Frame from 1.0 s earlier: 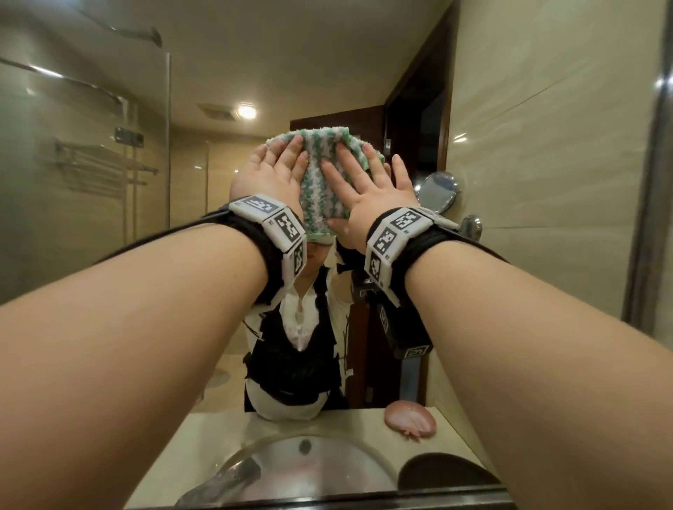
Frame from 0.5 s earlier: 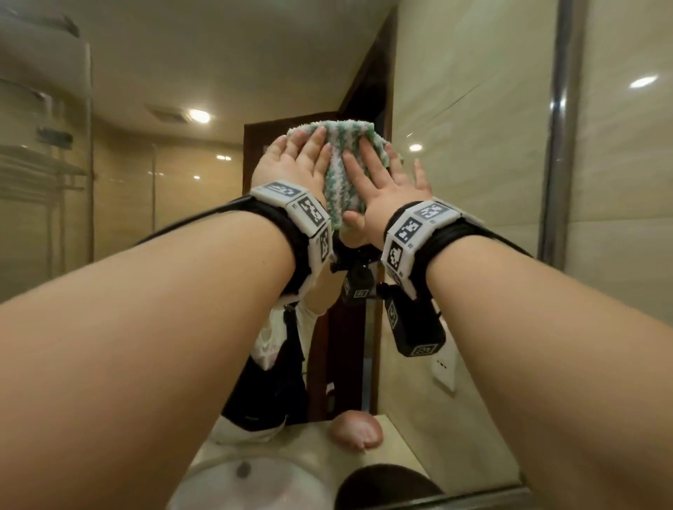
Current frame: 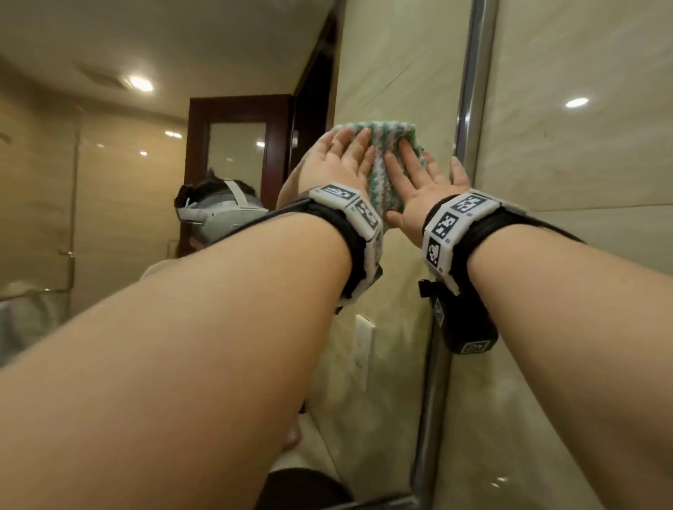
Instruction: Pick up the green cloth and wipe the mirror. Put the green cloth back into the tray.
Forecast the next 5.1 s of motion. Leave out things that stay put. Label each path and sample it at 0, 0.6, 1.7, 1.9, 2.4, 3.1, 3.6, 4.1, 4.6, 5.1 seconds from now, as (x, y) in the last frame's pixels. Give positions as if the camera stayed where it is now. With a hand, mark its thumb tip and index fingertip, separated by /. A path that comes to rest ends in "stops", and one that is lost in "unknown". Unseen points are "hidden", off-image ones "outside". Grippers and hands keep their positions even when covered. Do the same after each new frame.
green and white striped cloth: (383, 166) (421, 174) (298, 197) (162, 254) hidden hidden hidden hidden hidden hidden
left hand: (382, 212)/(375, 140) (418, 201)/(422, 150) (186, 178)/(213, 160) outside/(37, 220) unknown
right hand: (382, 211)/(387, 151) (430, 211)/(426, 159) (338, 198)/(333, 157) (229, 242)/(238, 178) unknown

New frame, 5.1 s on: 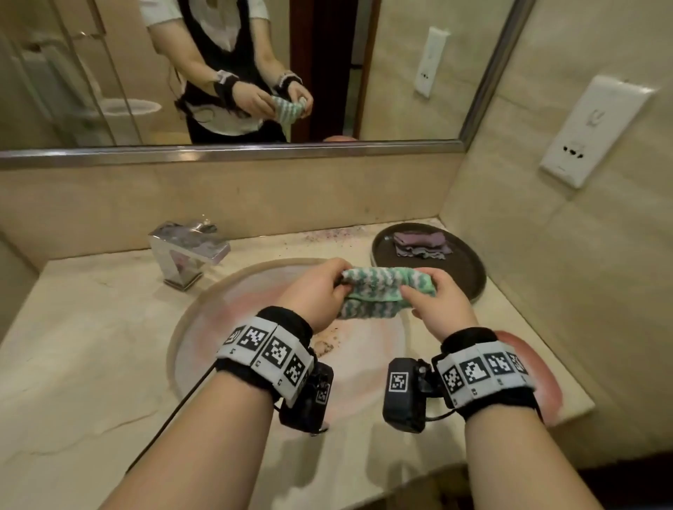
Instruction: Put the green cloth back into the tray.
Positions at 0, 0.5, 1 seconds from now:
green and white striped cloth: (379, 291) (430, 266) (439, 272)
left hand: (351, 278)/(355, 272) (412, 251)/(410, 248) (426, 256)/(422, 250)
right hand: (399, 285)/(409, 273) (449, 263)/(454, 255) (450, 269)/(455, 265)

